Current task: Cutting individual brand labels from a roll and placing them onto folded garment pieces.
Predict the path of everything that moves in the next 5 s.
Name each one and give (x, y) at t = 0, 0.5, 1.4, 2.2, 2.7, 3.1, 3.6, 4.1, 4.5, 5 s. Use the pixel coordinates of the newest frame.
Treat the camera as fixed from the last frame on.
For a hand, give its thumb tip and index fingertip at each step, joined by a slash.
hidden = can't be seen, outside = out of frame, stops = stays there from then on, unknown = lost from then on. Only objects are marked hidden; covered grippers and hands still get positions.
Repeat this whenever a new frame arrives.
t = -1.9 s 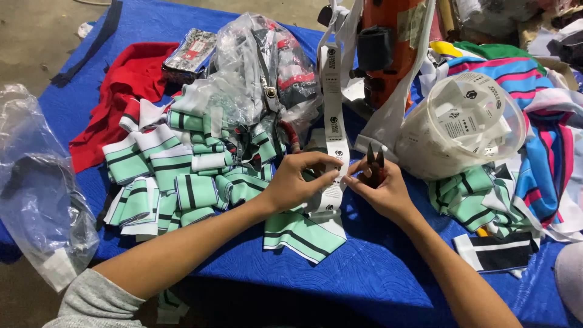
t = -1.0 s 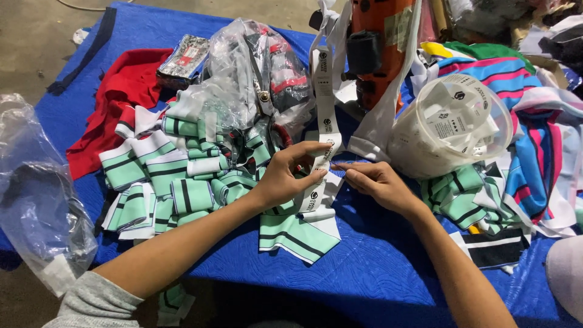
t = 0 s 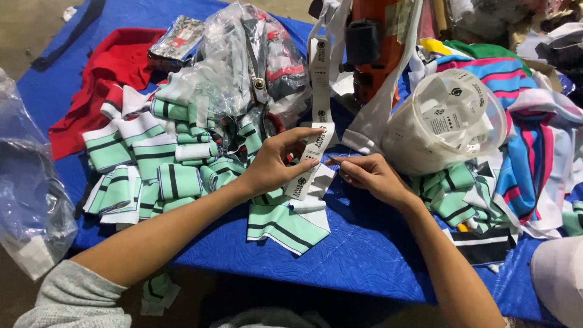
left hand: (315, 163)/(322, 130) (315, 161)/(325, 133) (318, 173)/(328, 143) stops
right hand: (343, 164)/(327, 160) (344, 164)/(328, 161) (330, 171)/(325, 191) (329, 170)/(333, 194) (330, 170)/(332, 194) (331, 170)/(323, 186) (330, 171)/(321, 183) (328, 169)/(322, 187) (326, 169)/(331, 192) (325, 168)/(335, 194)

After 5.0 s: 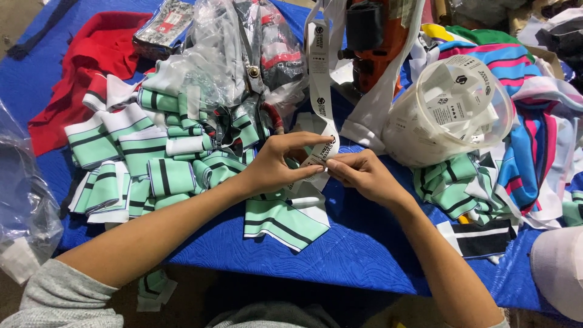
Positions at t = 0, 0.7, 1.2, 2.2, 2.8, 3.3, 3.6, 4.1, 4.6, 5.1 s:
thread snips: (324, 163) (325, 162) (345, 152) (353, 161) stops
long white printed label ribbon: (321, 104) (321, 103) (319, 84) (327, 116) (321, 113) (319, 107) (317, 103) (319, 100) (316, 107) (322, 113)
cut white brand label: hidden hidden (309, 144) (453, 96) (452, 102) stops
left hand: (319, 170)/(331, 137) (320, 171)/(332, 138) (316, 148)/(315, 108) (325, 209)/(345, 164) (312, 148)/(312, 147) (325, 162)/(325, 149) (320, 161)/(320, 134) (316, 152)/(318, 130) (308, 138)/(305, 118) (323, 174)/(324, 133)
right hand: (325, 161)/(336, 188) (323, 162)/(339, 189) (338, 142)/(337, 136) (428, 104)/(423, 129) (378, 148)/(386, 144) (319, 176)/(316, 169) (331, 159)/(328, 146) (324, 166)/(340, 135) (314, 184)/(323, 153) (328, 163)/(331, 166)

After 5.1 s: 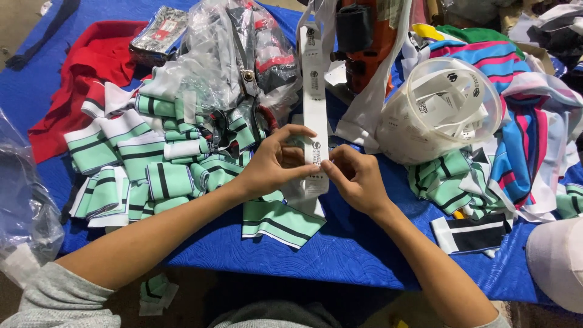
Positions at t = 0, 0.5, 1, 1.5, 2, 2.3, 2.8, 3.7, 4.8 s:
thread snips: (343, 158) (343, 158) (343, 158) (338, 155) (351, 141) (334, 154) (327, 168) (324, 166) (322, 165)
long white printed label ribbon: (315, 114) (305, 123) (310, 125) (310, 126) (306, 122) (309, 122) (321, 119) stops
left hand: (317, 173)/(317, 133) (305, 141)/(303, 120) (310, 155)/(310, 130) (308, 151)/(312, 132) (304, 150)/(307, 129) (307, 152)/(312, 126) (311, 169)/(323, 141) stops
right hand: (322, 162)/(326, 165) (302, 215)/(315, 220) (309, 187)/(313, 199) (327, 157)/(331, 155) (351, 142)/(351, 141) (327, 161)/(320, 145) (341, 168)/(322, 171) (330, 167)/(330, 185) (328, 167)/(326, 185)

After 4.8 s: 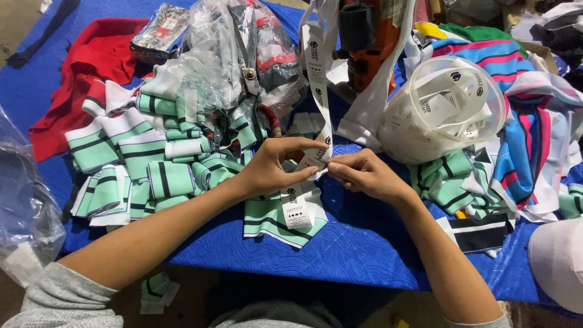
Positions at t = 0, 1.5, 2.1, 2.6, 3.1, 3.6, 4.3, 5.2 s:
thread snips: (325, 164) (323, 163) (322, 163) (321, 163) (321, 163) (343, 150) (352, 149) (352, 149)
long white printed label ribbon: (324, 117) (323, 116) (322, 115) (322, 114) (321, 115) (314, 85) stops
cut white brand label: hidden hidden hidden hidden hidden (299, 167) (321, 156) (320, 143)
left hand: (315, 172)/(327, 143) (317, 173)/(329, 144) (316, 174)/(327, 143) (316, 176)/(328, 143) (317, 174)/(328, 141) (311, 149)/(310, 113) (317, 164)/(321, 154) (319, 160)/(315, 158)
right hand: (330, 167)/(329, 184) (326, 164)/(335, 186) (324, 162)/(338, 185) (324, 163)/(340, 185) (324, 165)/(340, 185) (328, 151)/(334, 144) (326, 155)/(338, 124) (333, 148)/(350, 112)

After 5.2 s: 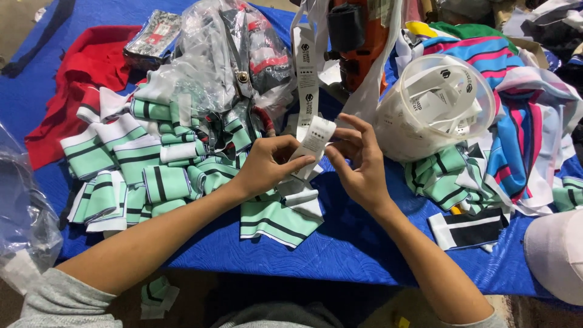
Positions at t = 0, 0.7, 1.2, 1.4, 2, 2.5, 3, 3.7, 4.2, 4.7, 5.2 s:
thread snips: (345, 149) (345, 149) (345, 149) (345, 149) (345, 149) (345, 149) (342, 147) (330, 152) (327, 151) (326, 144) (326, 151)
long white printed label ribbon: (307, 87) (309, 104) (308, 105) (313, 115) (312, 110) (302, 120) (305, 119) (302, 109) (308, 96) (305, 88) (309, 88)
cut white brand label: (313, 144) (431, 92) (436, 94) (441, 96) stops
left hand: (312, 160)/(309, 159) (315, 171)/(317, 160) (315, 180)/(311, 157) (319, 213)/(322, 186) (317, 176)/(316, 134) (305, 151)/(310, 139) (305, 155)/(301, 145) (306, 158)/(303, 132) (312, 153)/(315, 136) (307, 148)/(313, 124) (310, 160)/(319, 134)
right hand: (326, 148)/(342, 113) (441, 102)/(438, 96) (406, 109)/(413, 117) (412, 110)/(417, 113) (321, 159)/(321, 167) (304, 196)/(309, 195) (339, 146)/(339, 143) (332, 160)/(321, 148) (337, 157)/(321, 151) (338, 151)/(323, 149) (332, 158)/(316, 152)

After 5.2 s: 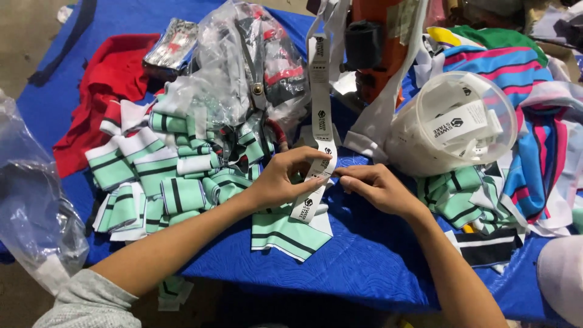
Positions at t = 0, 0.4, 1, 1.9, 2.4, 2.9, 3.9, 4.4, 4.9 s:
right hand: (343, 179)/(327, 171) (340, 180)/(325, 174) (338, 180)/(323, 169) (338, 183)/(344, 205) (340, 180)/(344, 202) (339, 182)/(338, 200) (339, 182)/(326, 184) (338, 182)/(334, 196) (339, 182)/(324, 175)

